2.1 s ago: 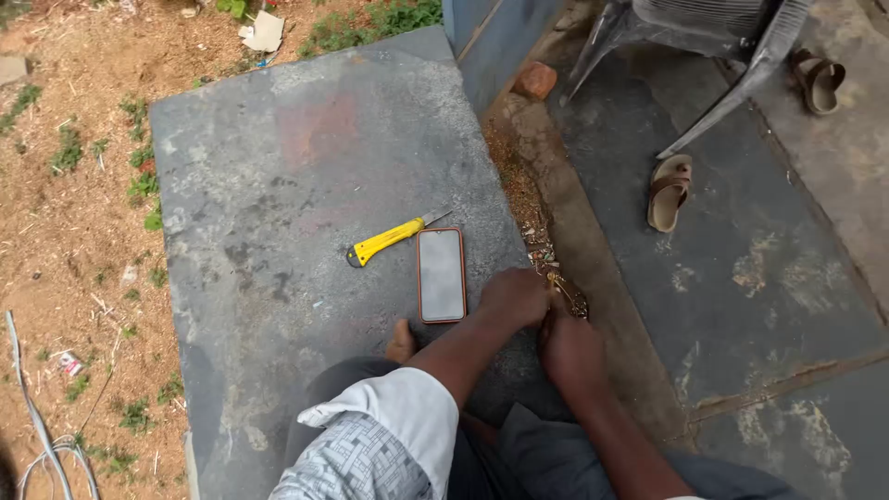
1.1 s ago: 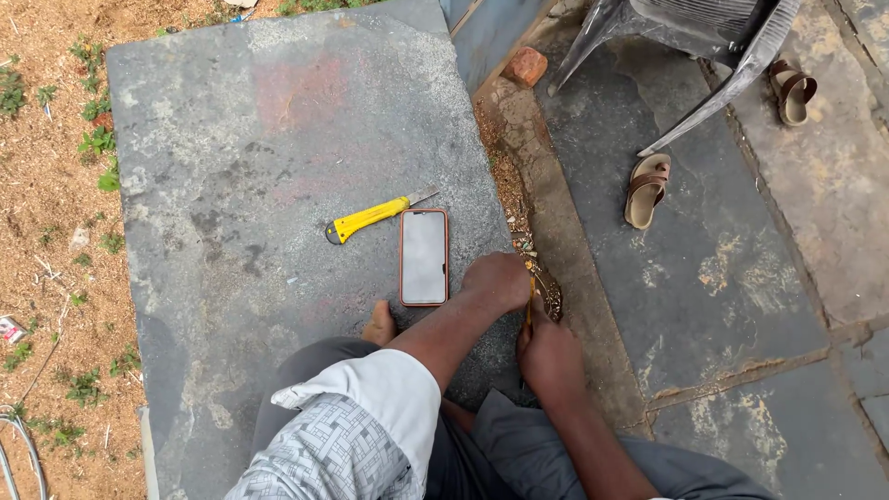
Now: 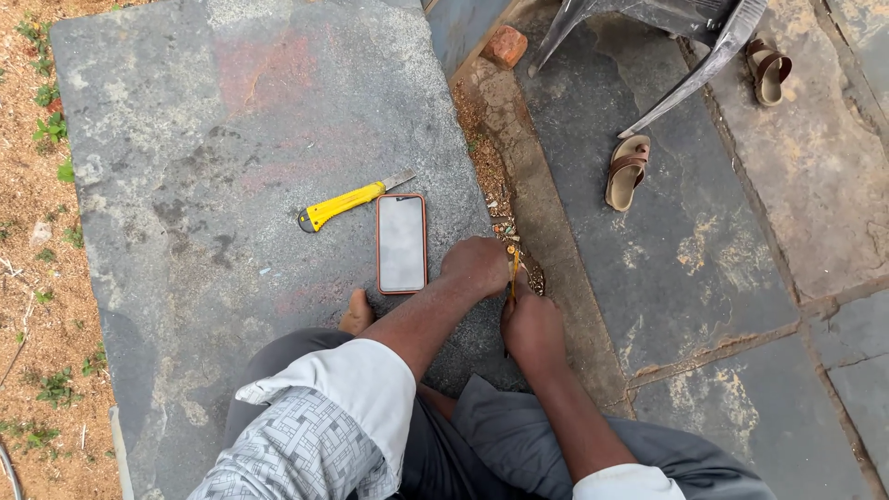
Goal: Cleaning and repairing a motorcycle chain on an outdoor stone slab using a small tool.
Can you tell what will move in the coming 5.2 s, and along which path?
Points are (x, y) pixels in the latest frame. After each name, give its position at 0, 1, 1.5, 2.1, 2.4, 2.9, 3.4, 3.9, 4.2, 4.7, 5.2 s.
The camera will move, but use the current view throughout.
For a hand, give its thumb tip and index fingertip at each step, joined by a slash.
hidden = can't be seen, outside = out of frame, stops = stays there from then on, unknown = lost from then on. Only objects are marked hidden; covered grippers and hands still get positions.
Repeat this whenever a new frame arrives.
right hand: (514, 297)/(523, 268) (516, 300)/(518, 274) (515, 305)/(520, 271) (513, 310)/(519, 279) (514, 311)/(518, 278) (518, 292)/(508, 283) (517, 310)/(515, 292) (518, 300)/(511, 286) (516, 300)/(510, 294) (515, 304)/(508, 294) (511, 310)/(507, 301)

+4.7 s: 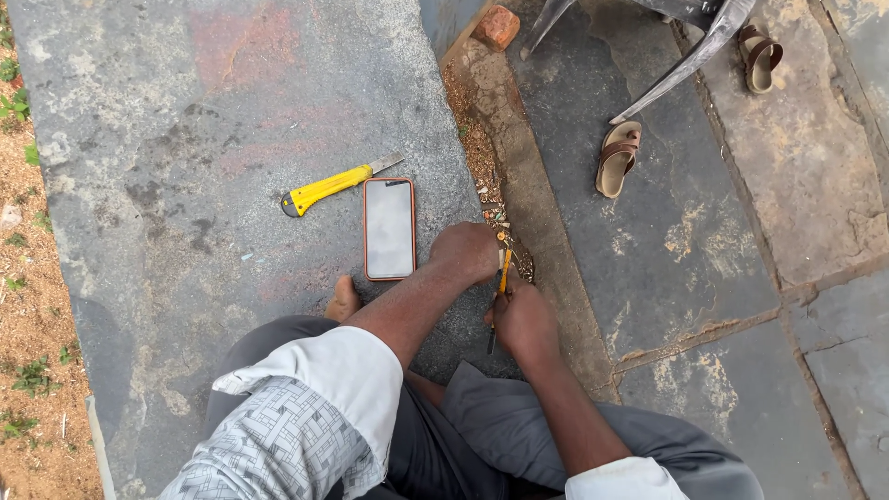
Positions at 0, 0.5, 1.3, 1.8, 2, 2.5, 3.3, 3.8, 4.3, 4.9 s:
right hand: (503, 293)/(497, 283) (499, 299)/(496, 290) (503, 284)/(499, 273) (499, 297)/(508, 269) (504, 281)/(496, 272) (500, 298)/(505, 271) (503, 280)/(494, 272) (498, 304)/(504, 273) (506, 287)/(513, 251) (504, 295)/(515, 257)

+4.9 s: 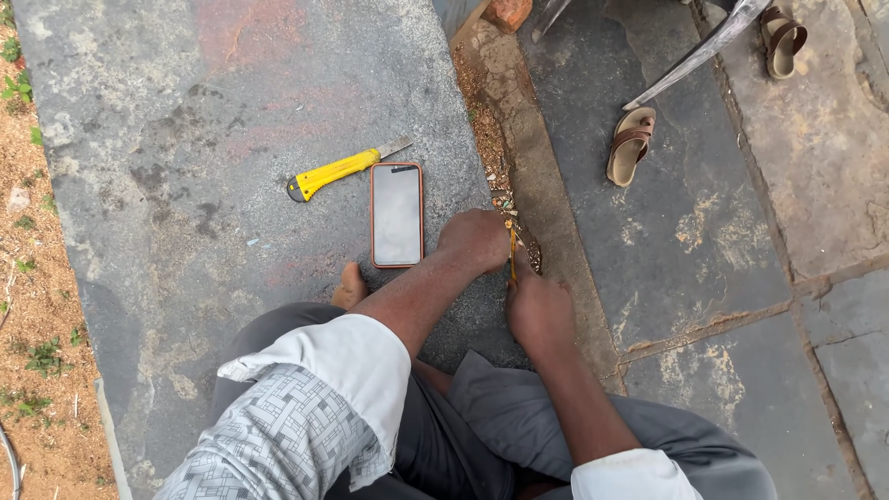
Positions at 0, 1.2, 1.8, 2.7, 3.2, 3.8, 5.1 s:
right hand: (512, 284)/(523, 245) (507, 282)/(516, 250) (516, 271)/(505, 249) (513, 272)/(507, 263) (505, 290)/(518, 252) (502, 293)/(515, 256) (502, 283)/(515, 247)

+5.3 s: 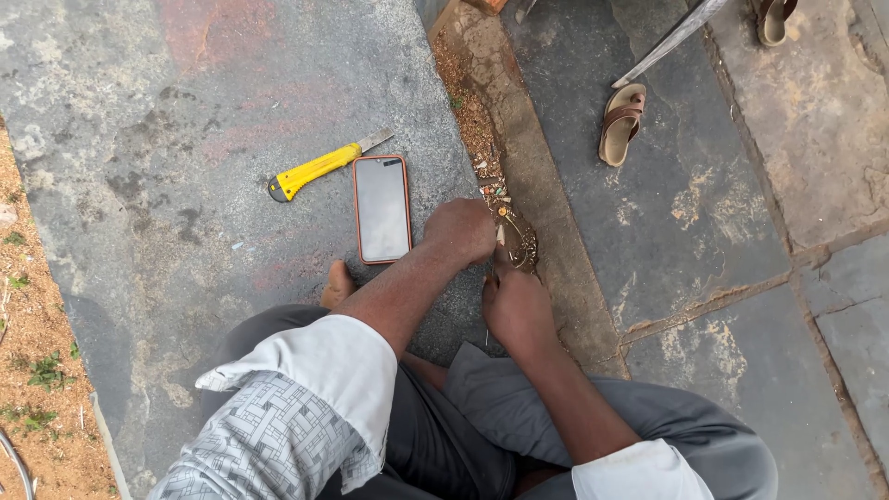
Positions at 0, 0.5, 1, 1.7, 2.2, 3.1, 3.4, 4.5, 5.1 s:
right hand: (491, 282)/(501, 241) (495, 267)/(509, 232) (488, 286)/(499, 248) (494, 272)/(504, 238) (497, 269)/(494, 263) (496, 272)/(508, 236) (492, 276)/(504, 240) (496, 287)/(502, 249) (501, 272)/(496, 260)

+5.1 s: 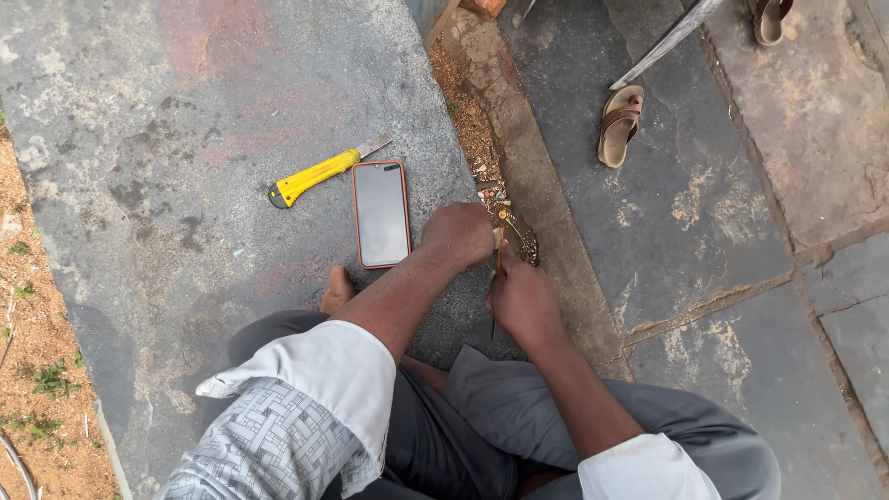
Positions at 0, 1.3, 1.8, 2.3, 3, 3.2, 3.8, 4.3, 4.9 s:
right hand: (499, 274)/(495, 262) (509, 276)/(517, 247) (501, 272)/(505, 251) (500, 267)/(506, 241) (505, 273)/(505, 244) (505, 269)/(504, 266) (504, 271)/(505, 248) (508, 275)/(515, 245) (505, 277)/(508, 253)

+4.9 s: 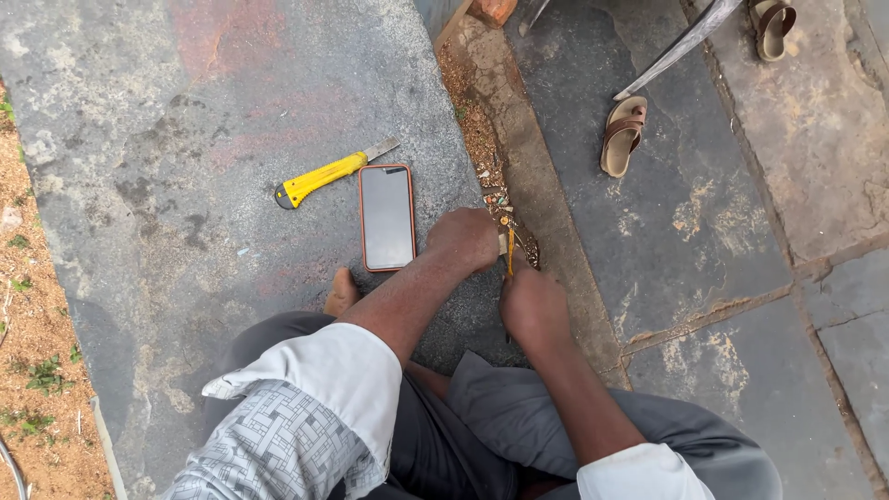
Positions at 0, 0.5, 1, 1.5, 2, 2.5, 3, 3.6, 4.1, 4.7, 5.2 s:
small yellow hacksaw: (510, 258) (500, 268) (508, 256) (500, 269) (508, 258) (503, 272) (504, 262) (504, 259) (499, 273) (503, 270) (498, 263)
right hand: (508, 282)/(513, 258) (498, 287)/(508, 258) (506, 274)/(508, 266) (500, 287)/(504, 268) (509, 276)/(513, 263) (502, 279)/(506, 251) (505, 261)/(492, 252) (505, 258)/(518, 224) (498, 276)/(507, 241) (502, 274)/(510, 236) (498, 270)/(517, 223)

